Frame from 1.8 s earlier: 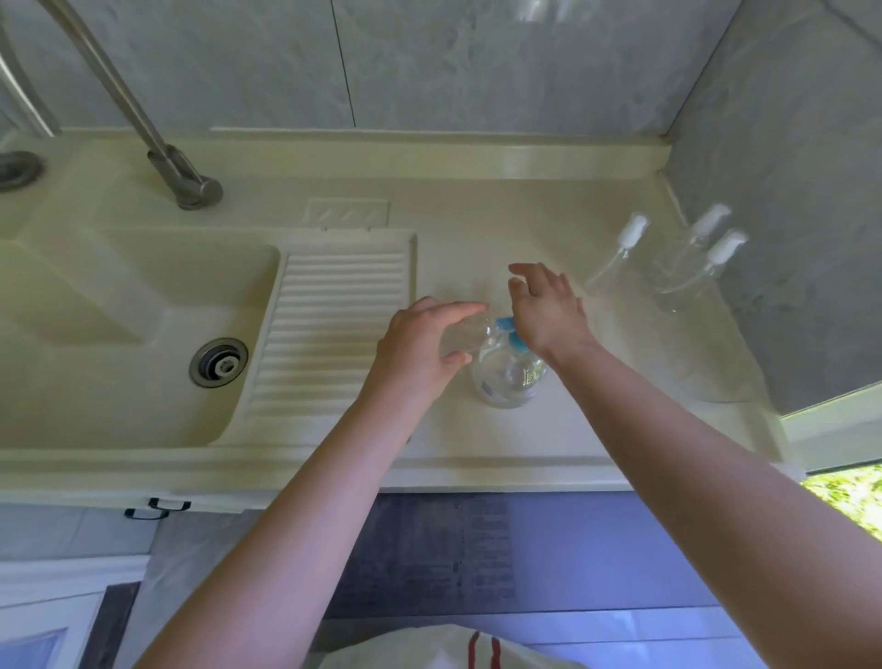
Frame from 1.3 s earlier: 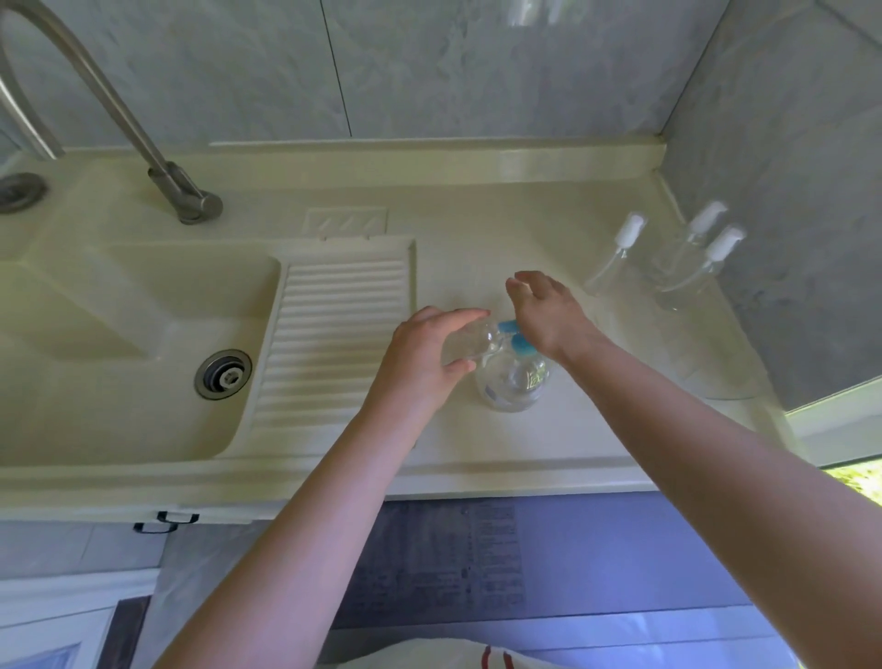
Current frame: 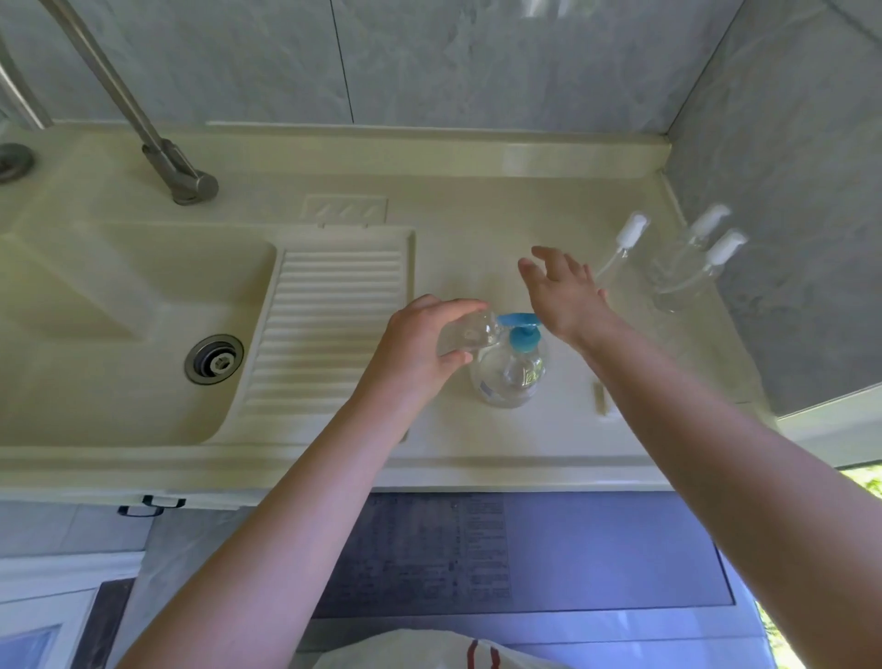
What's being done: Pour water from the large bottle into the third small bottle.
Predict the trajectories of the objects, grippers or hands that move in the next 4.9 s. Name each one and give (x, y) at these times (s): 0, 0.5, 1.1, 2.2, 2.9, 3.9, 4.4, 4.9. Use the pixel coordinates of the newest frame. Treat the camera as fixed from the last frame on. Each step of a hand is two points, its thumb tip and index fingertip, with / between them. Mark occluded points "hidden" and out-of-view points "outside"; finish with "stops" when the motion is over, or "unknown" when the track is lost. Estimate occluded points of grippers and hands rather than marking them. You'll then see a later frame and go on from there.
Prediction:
right hand: (525, 263)/(532, 251) (522, 265)/(523, 253) (527, 282)/(513, 280) (530, 252)/(525, 244) (531, 265)/(527, 251) (529, 264)/(521, 253) (527, 281)/(512, 268) (524, 283)/(510, 269)

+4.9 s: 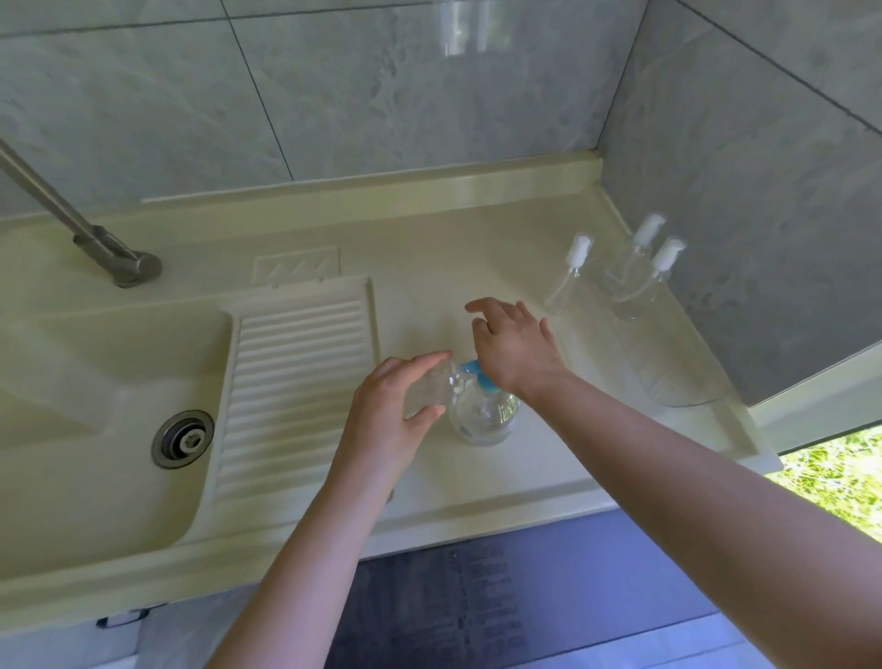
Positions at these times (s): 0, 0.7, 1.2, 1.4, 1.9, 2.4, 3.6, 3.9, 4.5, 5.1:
left hand: (438, 408)/(449, 351) (456, 414)/(455, 368) (454, 415)/(452, 373) (448, 414)/(449, 370) (447, 414)/(447, 370) (446, 408)/(448, 365) stops
right hand: (484, 320)/(469, 306) (470, 304)/(464, 298) (478, 301)/(474, 294) (479, 310)/(467, 297) (473, 316)/(461, 303) (475, 321)/(466, 306) (459, 314)/(452, 293) stops

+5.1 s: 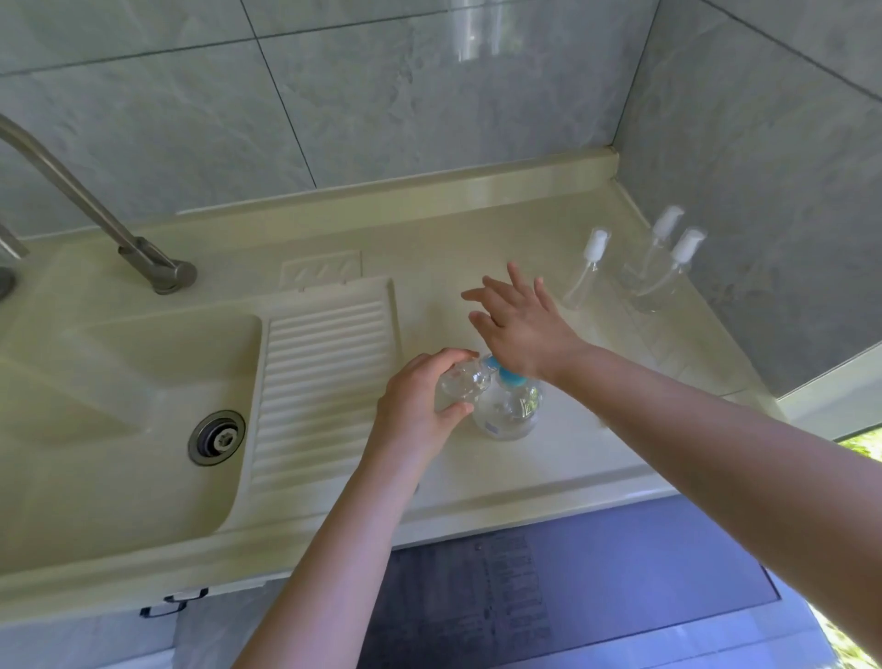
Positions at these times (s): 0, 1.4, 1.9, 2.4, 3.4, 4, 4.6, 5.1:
right hand: (476, 307)/(466, 290) (510, 298)/(492, 298) (510, 303)/(497, 288) (506, 306)/(498, 288) (506, 287)/(495, 259) (505, 304)/(492, 287) (504, 295)/(495, 270) (505, 308)/(492, 286)

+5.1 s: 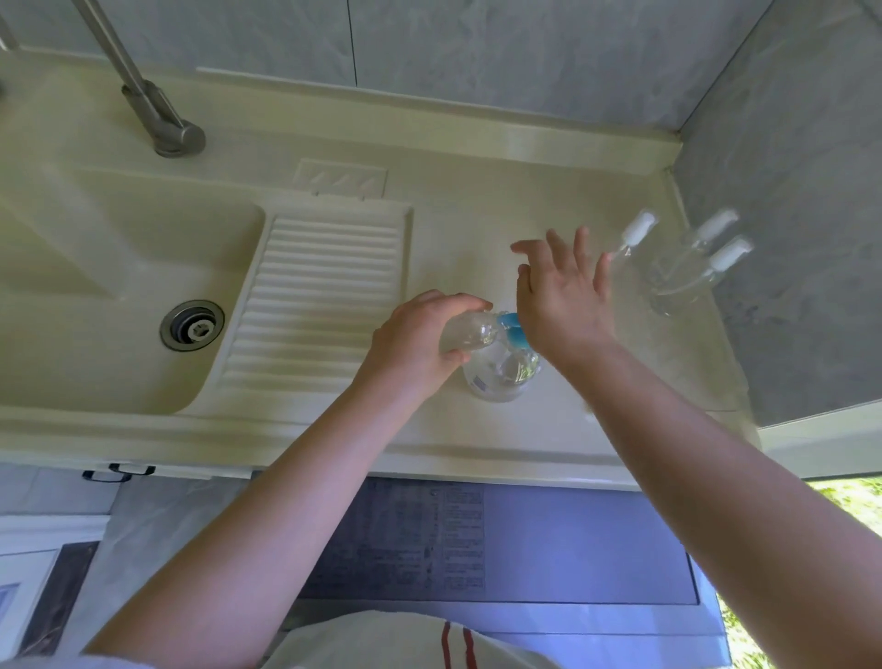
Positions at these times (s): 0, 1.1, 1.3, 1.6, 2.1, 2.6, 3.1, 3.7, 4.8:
right hand: (530, 265)/(522, 239) (534, 241)/(537, 218) (534, 269)/(522, 253) (530, 255)/(523, 243) (527, 264)/(511, 255) (525, 261)/(518, 246) (530, 246)/(531, 226) (520, 257)/(516, 237) (510, 240)/(520, 211)

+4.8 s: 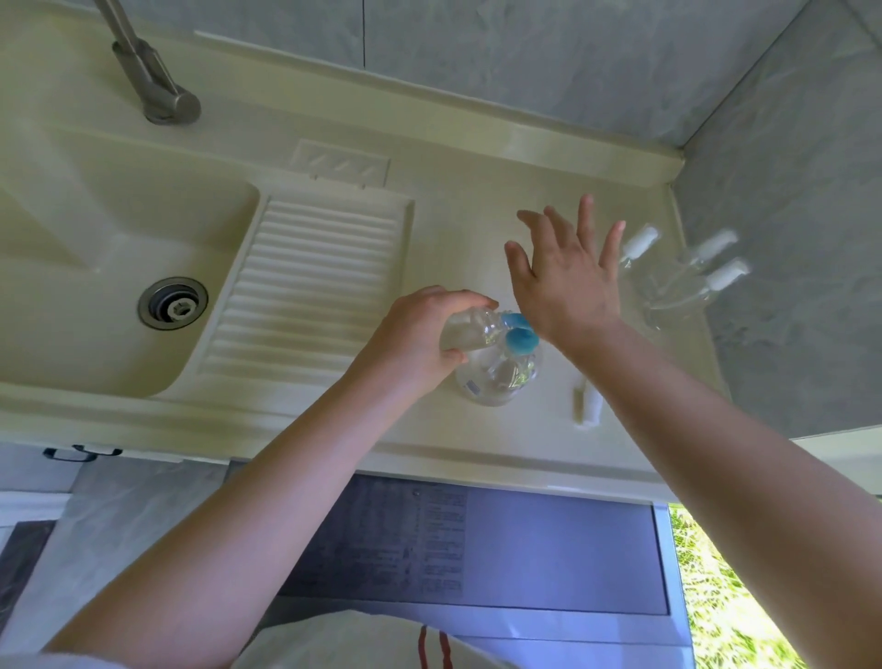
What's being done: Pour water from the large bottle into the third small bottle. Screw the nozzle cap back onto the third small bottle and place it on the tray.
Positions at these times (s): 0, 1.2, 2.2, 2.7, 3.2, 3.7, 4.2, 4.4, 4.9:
small clear plastic bottle: (467, 330) (466, 335) (463, 338) (456, 351) (450, 367) (447, 390) (434, 375) (424, 380) (425, 382)
white spray nozzle cap with tube: (590, 404) (590, 404) (590, 404) (590, 404) (593, 403) (637, 361) (699, 320) (750, 310) (763, 332)
left hand: (463, 353)/(492, 300) (467, 359)/(475, 315) (476, 363)/(477, 323) (470, 379)/(460, 340) (468, 400)/(456, 350) (465, 424)/(451, 371) (460, 406)/(442, 363) stops
right hand: (516, 244)/(527, 215) (521, 248)/(526, 220) (555, 236)/(546, 223) (591, 364)/(602, 334) (591, 412)/(598, 386) (619, 347)/(638, 329) (654, 293)/(660, 262) (722, 242)/(700, 274) (741, 257)/(684, 293)

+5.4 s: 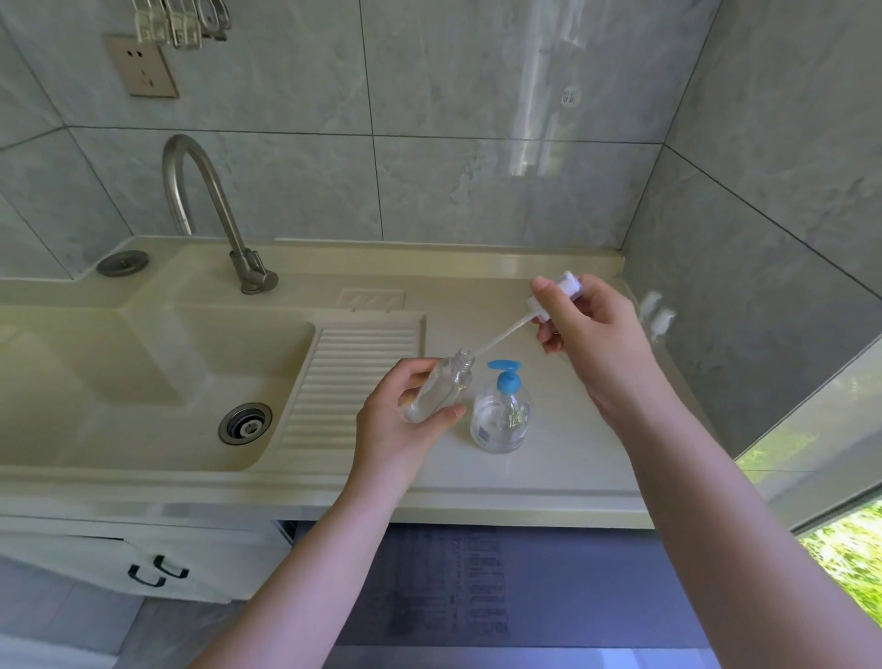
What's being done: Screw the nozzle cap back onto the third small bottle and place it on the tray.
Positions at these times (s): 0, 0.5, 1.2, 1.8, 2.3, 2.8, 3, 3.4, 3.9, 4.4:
small clear plastic bottle: (440, 389) (461, 373) (469, 368) (469, 359) (467, 359) (468, 360) (476, 362) (495, 374) (505, 380) (554, 406)
white spray nozzle cap with tube: (551, 298) (488, 304) (490, 301) (482, 290) (476, 293) (483, 295) (489, 298) (514, 306) (526, 317) (580, 354)
left hand: (465, 407)/(448, 372) (488, 386)/(471, 349) (494, 378)/(476, 335) (489, 363)/(475, 322) (489, 364)/(474, 325) (494, 364)/(475, 323) (500, 367)/(483, 325) (514, 387)/(506, 344) (524, 395)/(510, 352) (561, 416)/(546, 366)
right hand: (538, 279)/(538, 306) (479, 315)/(477, 274) (463, 314)/(494, 294) (496, 293)/(479, 267) (510, 285)/(512, 238) (521, 315)/(518, 269) (528, 326)/(518, 261) (513, 318)/(509, 275) (502, 338)/(523, 310) (543, 394)/(547, 384)

